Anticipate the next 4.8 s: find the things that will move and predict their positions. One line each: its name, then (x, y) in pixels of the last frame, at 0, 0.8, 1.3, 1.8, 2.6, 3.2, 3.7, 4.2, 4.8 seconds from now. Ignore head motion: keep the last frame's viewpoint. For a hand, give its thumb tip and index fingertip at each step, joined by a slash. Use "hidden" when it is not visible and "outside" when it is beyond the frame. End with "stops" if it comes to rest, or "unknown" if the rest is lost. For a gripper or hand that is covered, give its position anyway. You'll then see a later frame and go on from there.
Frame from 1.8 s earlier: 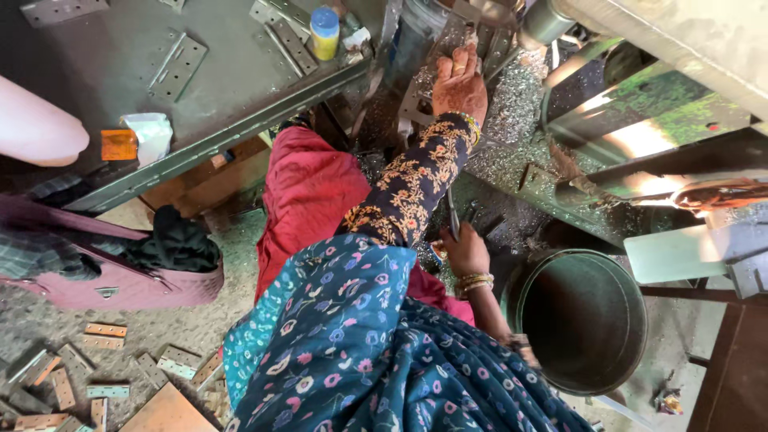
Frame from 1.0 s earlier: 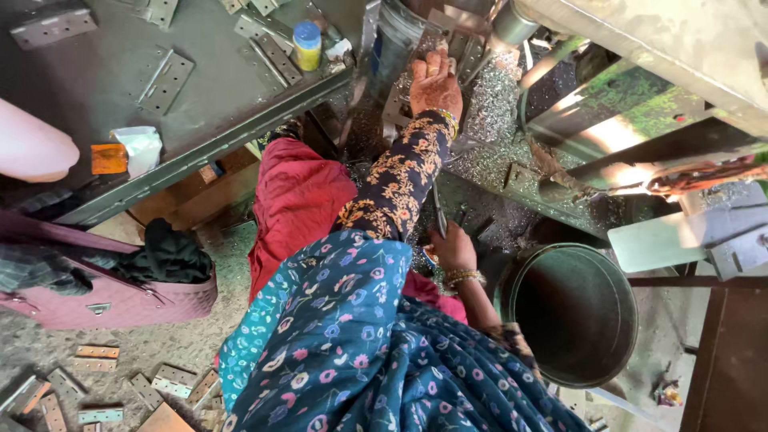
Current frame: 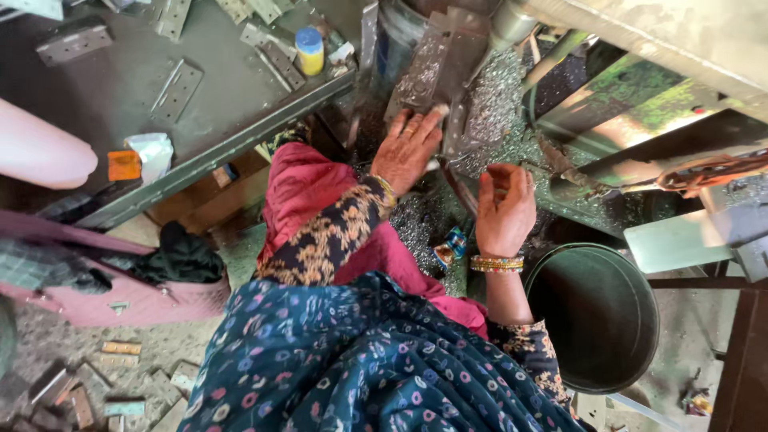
bent metal lever handle: (462, 192) (455, 193) (454, 207) (446, 219) (451, 220) (463, 186) (463, 186) (463, 186) (455, 182)
steel hinge with holes: (454, 125) (461, 97) (460, 69) (464, 63) (470, 55) (467, 49) stops
steel hinge with holes: (281, 66) (281, 66) (281, 66) (281, 66) (281, 66) (271, 65) (253, 67) (342, 82) (454, 104)
left hand: (437, 155)/(441, 126) (455, 124)/(445, 122) (457, 100)/(451, 97) (458, 95)/(452, 88) (457, 83)/(451, 71) (309, 81)/(267, 49) (280, 68)/(248, 63) (302, 64)/(295, 59) (446, 137)/(439, 135)
right hand: (484, 176)/(493, 170) (456, 209)/(468, 204) (445, 227)/(461, 226) (437, 231)/(456, 229) (444, 228)/(465, 219) (492, 166)/(506, 155) (493, 165)/(503, 161) (485, 174)/(494, 166) (468, 188)/(484, 178)

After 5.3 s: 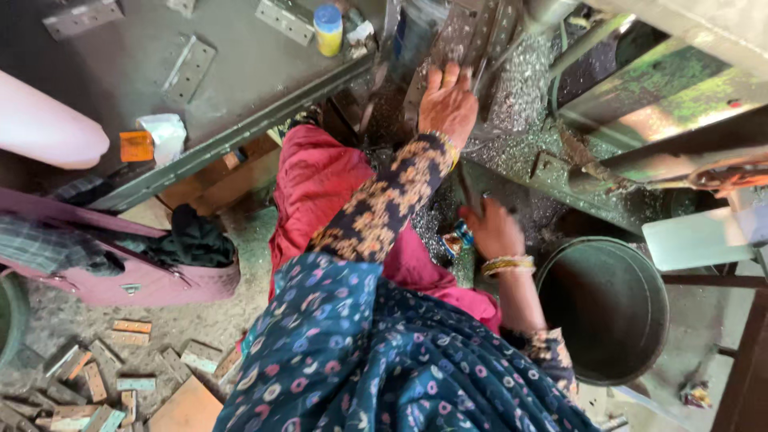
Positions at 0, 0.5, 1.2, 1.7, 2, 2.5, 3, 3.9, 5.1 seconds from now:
bent metal lever handle: (467, 190) (470, 187) (464, 196) (464, 184) (479, 184) (472, 177) (474, 184) (472, 187) (486, 162)
steel hinge with holes: (475, 72) (475, 54) (479, 44) (485, 42) (477, 120) (477, 97) (485, 70) (492, 44) (491, 29)
left hand: (465, 103)/(462, 99) (469, 87)/(466, 86) (474, 78)/(472, 65) (480, 73)/(476, 63) (452, 134)/(464, 119) (480, 118)/(464, 108) (476, 106)/(471, 100) (474, 85)/(469, 81) (297, 21)/outside
right hand: (461, 216)/(478, 216) (459, 214)/(476, 217) (454, 217)/(470, 222) (472, 208)/(488, 201) (504, 171)/(515, 165) (486, 180)/(499, 174) (479, 198)/(489, 192) (465, 218)/(479, 216) (529, 146)/(534, 150)

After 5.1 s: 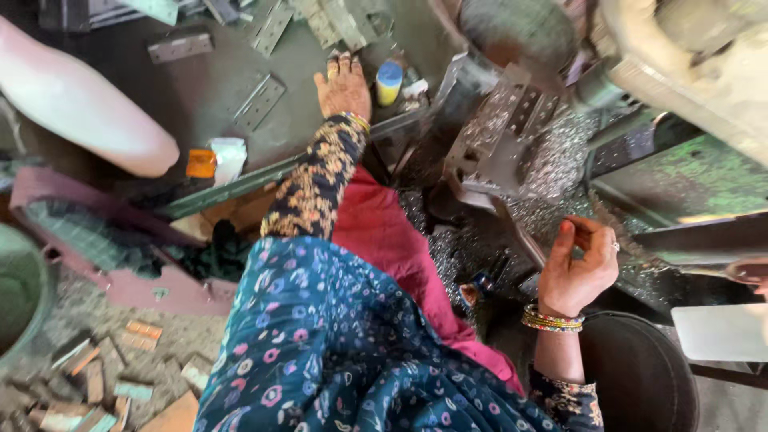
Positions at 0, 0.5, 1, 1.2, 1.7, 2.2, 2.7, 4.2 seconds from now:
bent metal lever handle: (518, 235) (518, 235) (518, 235) (518, 235) (518, 235) (492, 248) (485, 255) (521, 246)
steel hinge with holes: (342, 66) (315, 80) (311, 103) (332, 123) (506, 165) (508, 145) (517, 134) (511, 195)
left hand: (357, 75)/(357, 56) (335, 107)/(332, 81) (302, 97)/(300, 84) (335, 128)/(341, 115) (495, 206)/(512, 183) (507, 170)/(500, 155) (514, 160)/(508, 150) (499, 198)/(510, 185)
right hand: (564, 219)/(568, 223) (553, 204)/(561, 210) (548, 208)/(554, 212) (545, 212)/(552, 217) (538, 223)/(544, 226) (484, 266)/(503, 267) (480, 269)/(489, 277) (549, 230)/(555, 226)

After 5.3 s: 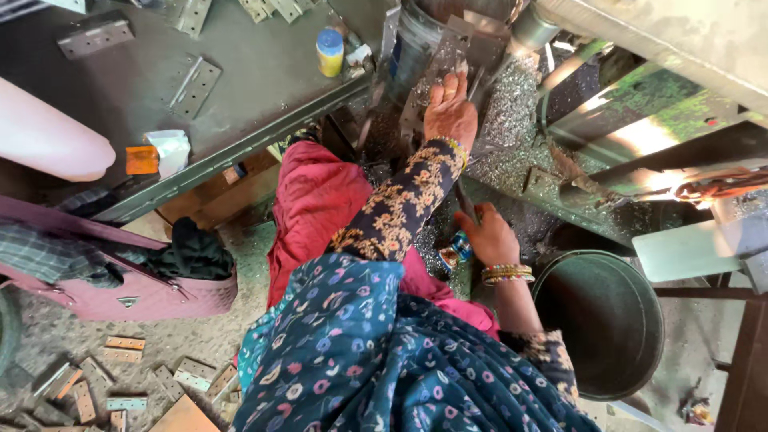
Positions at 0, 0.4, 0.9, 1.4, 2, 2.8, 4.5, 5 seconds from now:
bent metal lever handle: (464, 202) (465, 203) (464, 208) (470, 202) (481, 235) stops
steel hinge with holes: (470, 86) (474, 72) (486, 63) (481, 56) stops
left hand: (463, 116)/(457, 116) (461, 107)/(457, 103) (470, 97)/(463, 93) (379, 87)/(375, 76) (299, 18)/outside (248, 65)/(244, 50) unknown
right hand: (457, 228)/(471, 227) (456, 228)/(471, 229) (454, 230)/(472, 230) (472, 227)/(487, 216) (502, 186)/(506, 190) (495, 168)/(503, 167) (366, 270)/(361, 257) (339, 353)/(324, 343)

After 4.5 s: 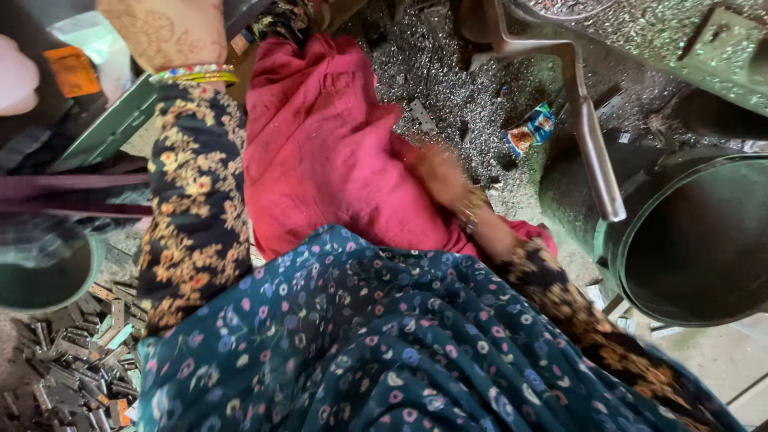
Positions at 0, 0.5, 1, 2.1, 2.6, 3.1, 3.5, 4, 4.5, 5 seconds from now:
bent metal lever handle: (592, 142) (592, 142) (592, 142) (563, 77) (558, 74) (568, 74) (573, 75) (608, 92) (608, 92) (589, 79)
right hand: (414, 166)/(407, 147) (387, 243)/(372, 231) (408, 182)/(406, 167) (555, 111)/(583, 69) (540, 117)/(558, 111) (542, 116)/(565, 109) (546, 114)/(568, 115) (614, 82)/(665, 47) (639, 53)/(650, 51) (568, 95)/(610, 58)

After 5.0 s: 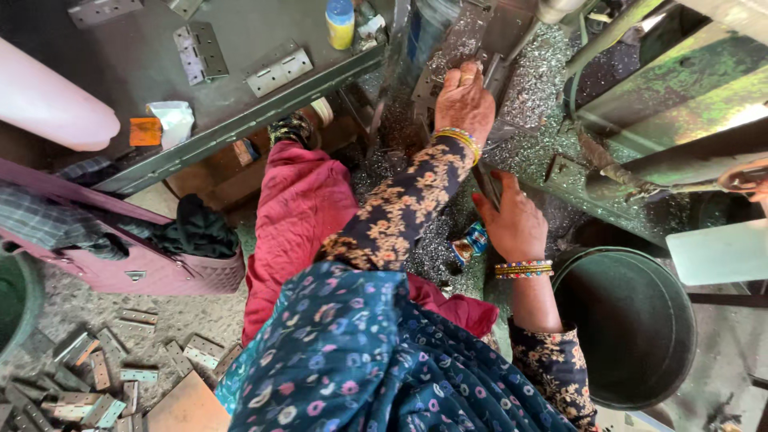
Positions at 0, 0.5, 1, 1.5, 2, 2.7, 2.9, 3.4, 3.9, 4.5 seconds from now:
bent metal lever handle: (486, 185) (479, 193) (483, 192) (476, 208) (471, 223) (487, 172) stops
steel hinge with holes: (490, 77) (485, 67) (497, 47) (507, 33) (510, 27) (500, 33) stops
grey steel hinge: (186, 6) (186, 6) (186, 6) (186, 6) (186, 6) outside outside outside (468, 139) (495, 180)
left hand: (482, 104)/(476, 103) (481, 90)/(477, 88) (488, 76)/(483, 72) (493, 69)/(487, 68) (493, 63)/(491, 50) outside outside (255, 7)/(252, 7) (453, 103)/(465, 79) (489, 159)/(493, 149)
right hand: (478, 198)/(500, 179) (472, 213)/(489, 218) (470, 216)/(489, 215) (469, 220)/(488, 223) (473, 224)/(485, 224) (528, 164)/(535, 164) (525, 167)/(534, 168) (496, 164)/(508, 161) (480, 178)/(510, 140) (502, 179)/(499, 162)

